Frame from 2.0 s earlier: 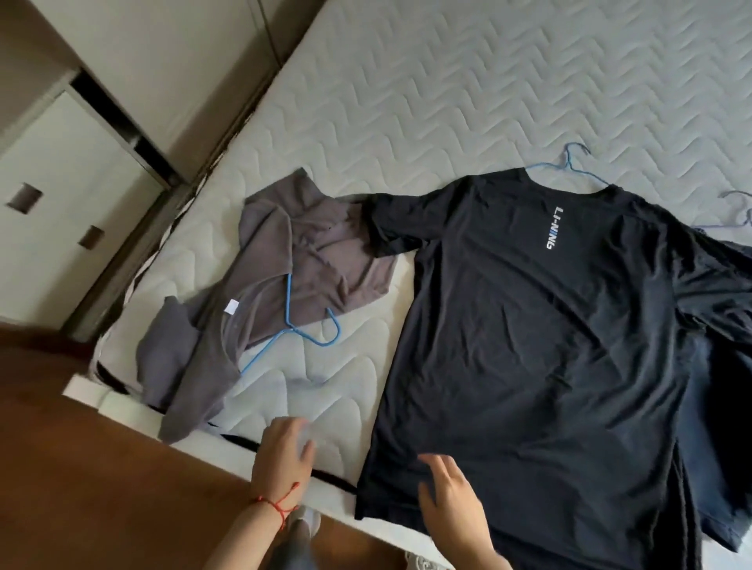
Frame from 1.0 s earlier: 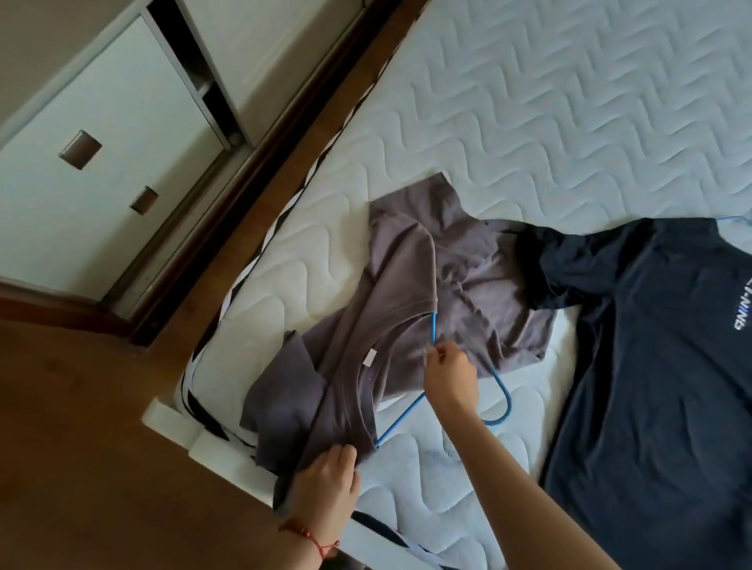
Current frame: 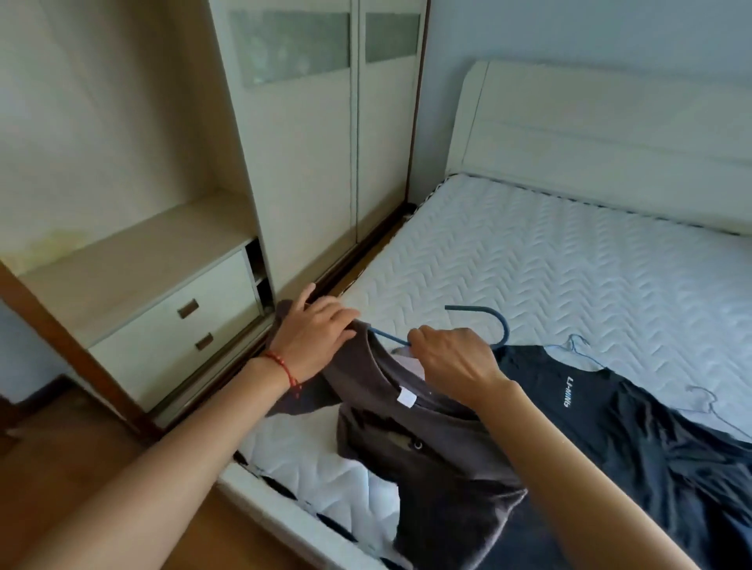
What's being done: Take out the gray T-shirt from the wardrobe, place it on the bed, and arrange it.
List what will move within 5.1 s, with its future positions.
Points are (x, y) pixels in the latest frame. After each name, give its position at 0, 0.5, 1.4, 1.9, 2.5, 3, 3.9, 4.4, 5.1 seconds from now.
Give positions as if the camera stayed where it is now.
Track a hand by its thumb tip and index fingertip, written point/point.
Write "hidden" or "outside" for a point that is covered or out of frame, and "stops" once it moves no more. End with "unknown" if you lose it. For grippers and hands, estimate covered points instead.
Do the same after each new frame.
gray T-shirt on blue hanger: (417, 452) (331, 354) (311, 324) (417, 316) (414, 346) (409, 379) (392, 413) (385, 416) (389, 410)
left hand: (349, 329)/(351, 316) (245, 174)/(245, 178) (232, 97)/(243, 100) (381, 211)/(380, 214) (398, 266)/(394, 267) (369, 344)/(364, 336) (301, 436)/(284, 451) (270, 424)/(261, 425) (393, 415)/(386, 398)
right hand: (425, 364)/(428, 355) (480, 237)/(476, 209) (504, 134)/(520, 161) (517, 255)/(520, 266) (487, 304)/(490, 311) (470, 378)/(475, 377) (453, 515)/(451, 524) (434, 552)/(438, 557) (514, 406)/(531, 414)

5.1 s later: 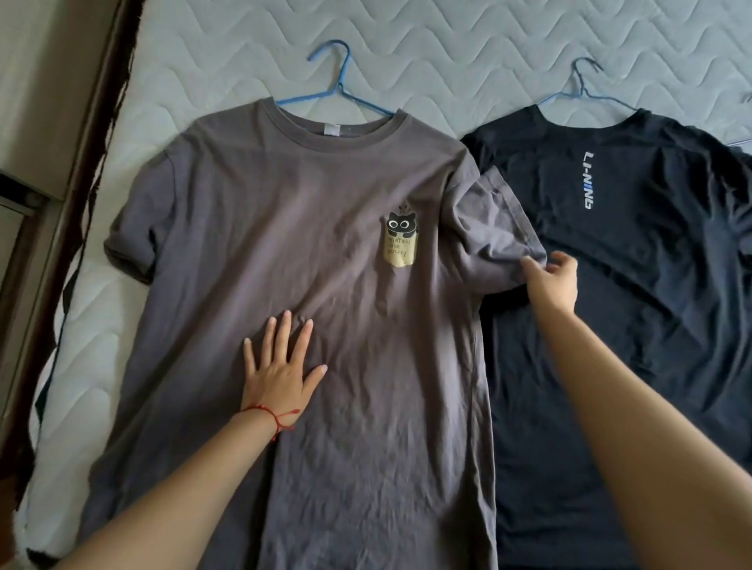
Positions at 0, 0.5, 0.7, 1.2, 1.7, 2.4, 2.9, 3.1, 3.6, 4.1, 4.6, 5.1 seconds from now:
gray T-shirt on blue hanger: (317, 335) (315, 316) (319, 314) (321, 313) (321, 297) (336, 292) (342, 297) (344, 293) (342, 296) (346, 302) (340, 308) (344, 317)
left hand: (326, 358)/(304, 322) (323, 354)/(302, 332) (321, 354)/(301, 329) (322, 356)/(304, 322) (136, 233)/(102, 240) (192, 206)/(188, 218) (193, 221)/(197, 230) (195, 199)/(201, 226) (112, 170)/(115, 176) (78, 238)/(93, 245) (56, 251)/(54, 286) (46, 292)/(22, 296)
right hand: (525, 255)/(549, 253) (542, 307)/(544, 316) (550, 256)/(552, 268) (365, 277)/(377, 249) (337, 298)/(353, 268) stops

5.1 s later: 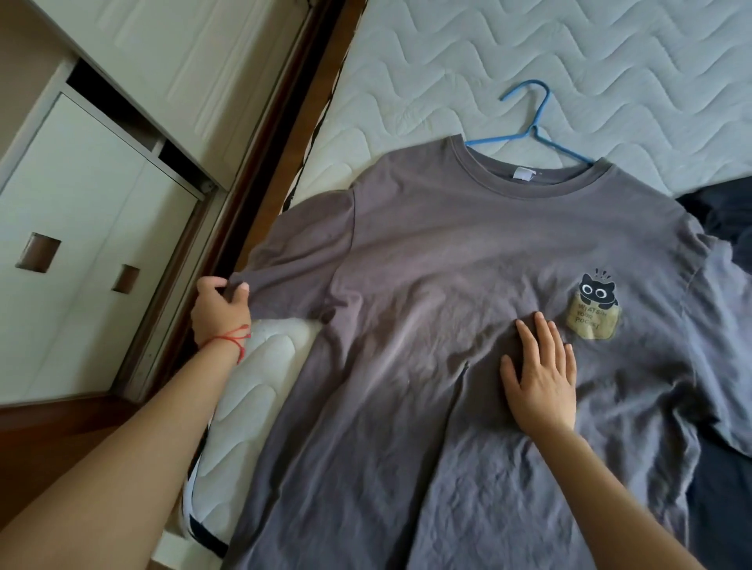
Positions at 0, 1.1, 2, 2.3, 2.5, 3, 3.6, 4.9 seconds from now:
gray T-shirt on blue hanger: (476, 358) (455, 388) (450, 351) (450, 351) (450, 351) (456, 325) (474, 322) (571, 318)
black Li-Ning T-shirt on hanger: (723, 217) (723, 217) (723, 217) (723, 217) (723, 217) (723, 217) outside hidden
left hand: (245, 288)/(225, 287) (280, 455)/(270, 486) (473, 341)/(455, 313) (528, 196)/(513, 195) (548, 156)/(543, 173) (584, 159)/(548, 161) (582, 159)/(555, 171) outside
right hand: (506, 355)/(520, 321) (649, 568)/(674, 569) (603, 388)/(616, 363) (600, 392)/(613, 362) (596, 394)/(613, 358) (647, 347)/(648, 328) (732, 173)/(739, 196) outside

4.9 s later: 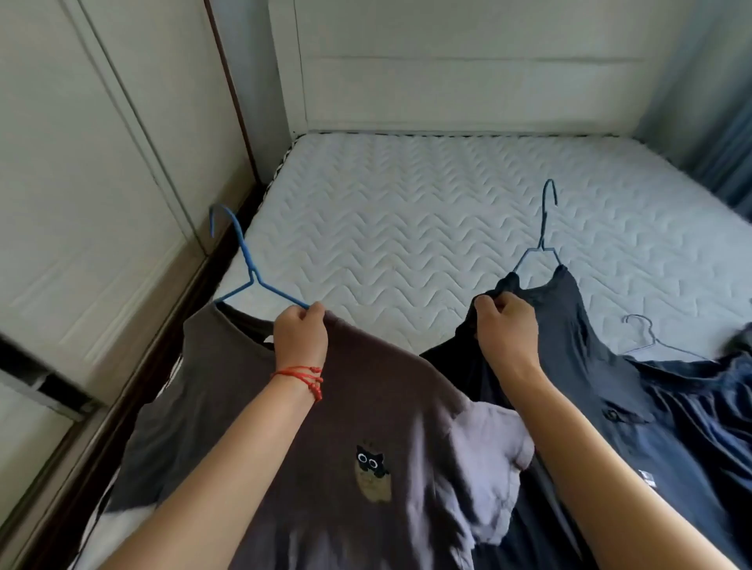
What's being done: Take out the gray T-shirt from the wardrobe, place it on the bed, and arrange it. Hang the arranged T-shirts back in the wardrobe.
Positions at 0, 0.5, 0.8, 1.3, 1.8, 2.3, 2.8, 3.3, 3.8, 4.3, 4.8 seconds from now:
gray T-shirt on blue hanger: (329, 452) outside outside hidden hidden hidden hidden hidden hidden hidden outside
black Li-Ning T-shirt on hanger: (576, 411) (462, 520) hidden hidden hidden hidden hidden outside outside outside outside
left hand: (315, 298)/(318, 314) outside unknown
right hand: (482, 300)/(489, 317) (414, 296)/(406, 331) unknown

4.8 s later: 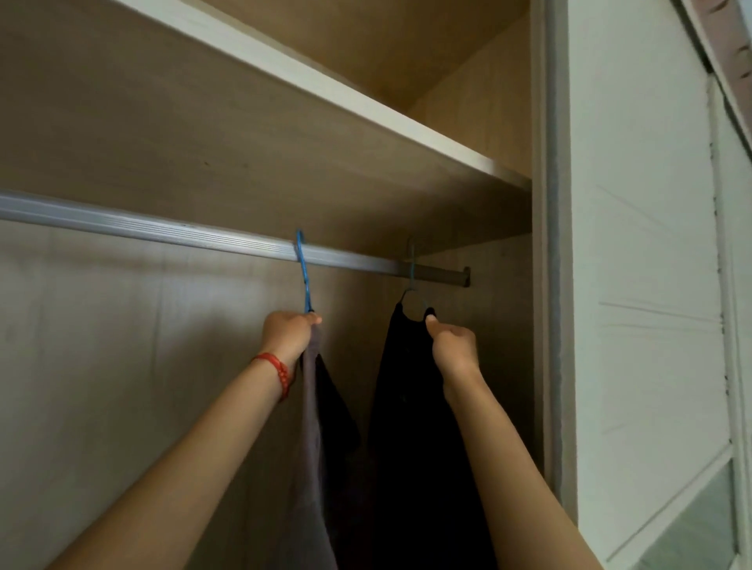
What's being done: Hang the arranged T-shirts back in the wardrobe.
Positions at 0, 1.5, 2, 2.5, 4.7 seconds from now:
gray T-shirt on blue hanger: (315, 458) outside outside outside hidden
black Li-Ning T-shirt on hanger: (423, 447) (399, 480) (399, 480) (399, 480) hidden
right hand: (427, 318)/(421, 335) outside outside unknown

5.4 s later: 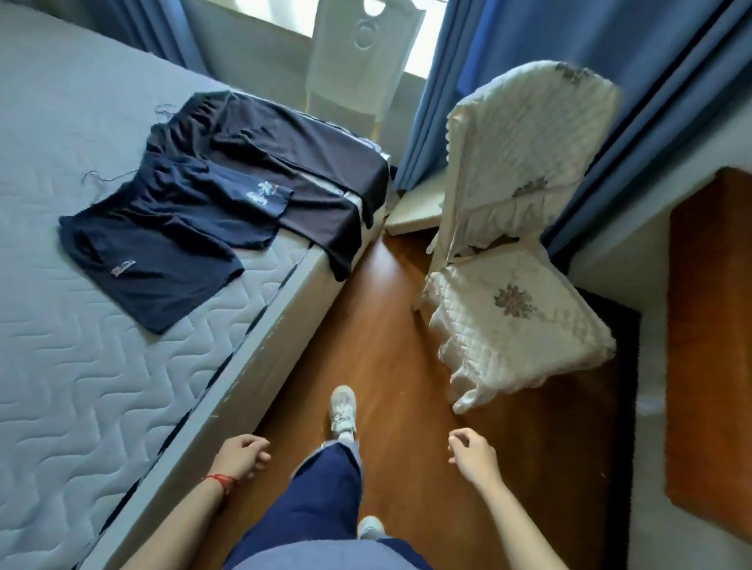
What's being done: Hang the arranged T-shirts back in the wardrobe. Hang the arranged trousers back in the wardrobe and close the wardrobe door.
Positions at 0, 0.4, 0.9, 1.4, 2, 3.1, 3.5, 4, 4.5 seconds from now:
navy shorts on purple hanger: (170, 235) (170, 235) (170, 235) (170, 235) (170, 235) (183, 263) (184, 261) (176, 248) (173, 239)
black trousers on purple hanger: (288, 159) (288, 159) (288, 159) (288, 159) (288, 159) (244, 150) (244, 152) (241, 153) (237, 151)
left hand: (264, 444)/(269, 451) (275, 311)/(278, 312) (279, 210)/(284, 211) (273, 223)/(280, 220) (204, 167)/(209, 162) (138, 172)/(141, 186) (134, 173)/(142, 182) (127, 163)/(138, 158) (117, 153)/(130, 148)
right hand: (452, 441)/(445, 440) (425, 294)/(418, 293) (384, 192)/(380, 192) (331, 144)/(330, 149) (275, 115)/(271, 116) (166, 127)/(169, 125) (160, 126)/(173, 123) (160, 128)/(170, 131) (156, 124)/(161, 127)

